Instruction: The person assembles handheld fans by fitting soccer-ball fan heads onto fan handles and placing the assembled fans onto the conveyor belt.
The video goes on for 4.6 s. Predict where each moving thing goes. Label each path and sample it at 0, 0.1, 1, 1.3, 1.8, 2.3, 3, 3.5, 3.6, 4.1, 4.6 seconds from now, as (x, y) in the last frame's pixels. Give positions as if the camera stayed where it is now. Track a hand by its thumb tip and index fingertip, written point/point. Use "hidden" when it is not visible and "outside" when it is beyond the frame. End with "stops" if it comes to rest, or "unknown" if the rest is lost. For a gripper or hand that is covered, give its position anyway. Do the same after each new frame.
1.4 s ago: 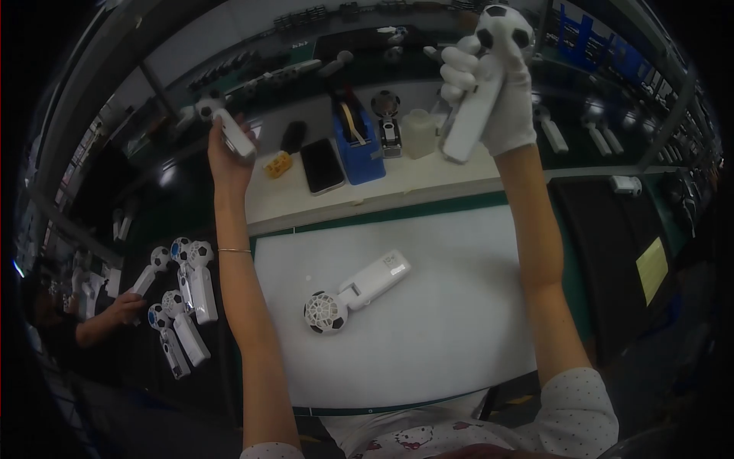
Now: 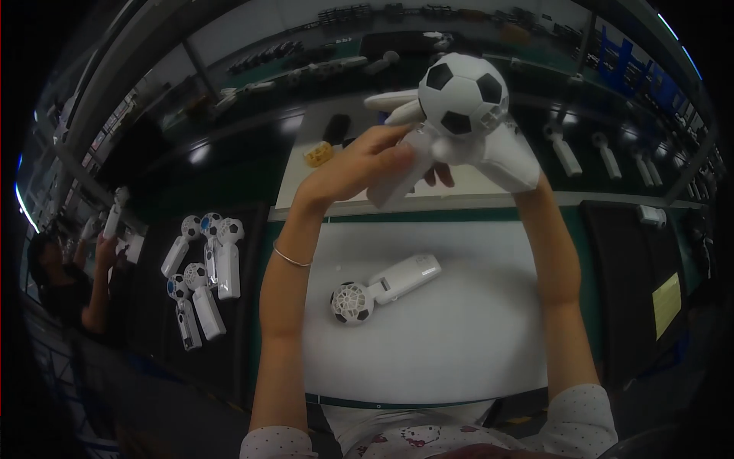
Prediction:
white soccer-ball handheld fan: (436, 129) (451, 117) (479, 78) (508, 101) (534, 91) (555, 134) (546, 248) stops
white soccer-ball handheld fan: (383, 288) (383, 288) (383, 288) (383, 288) (383, 288) (383, 288) (365, 279) (387, 240) (403, 236) (418, 228) (423, 233)
left hand: (413, 154)/(424, 150) (411, 143)/(409, 151) (299, 160)/(289, 152) (299, 159)/(290, 152) (305, 91)/(303, 78) unknown
right hand: (425, 165)/(406, 120) (416, 140)/(415, 115) (442, 109)/(463, 107) (522, 52)/(481, 77) (547, 50)/(519, 66) (552, 136)/(552, 130) (362, 303)/(332, 268) (365, 224)/(354, 185) (412, 177)/(376, 131) (442, 167)/(401, 117) (447, 173)/(410, 142)

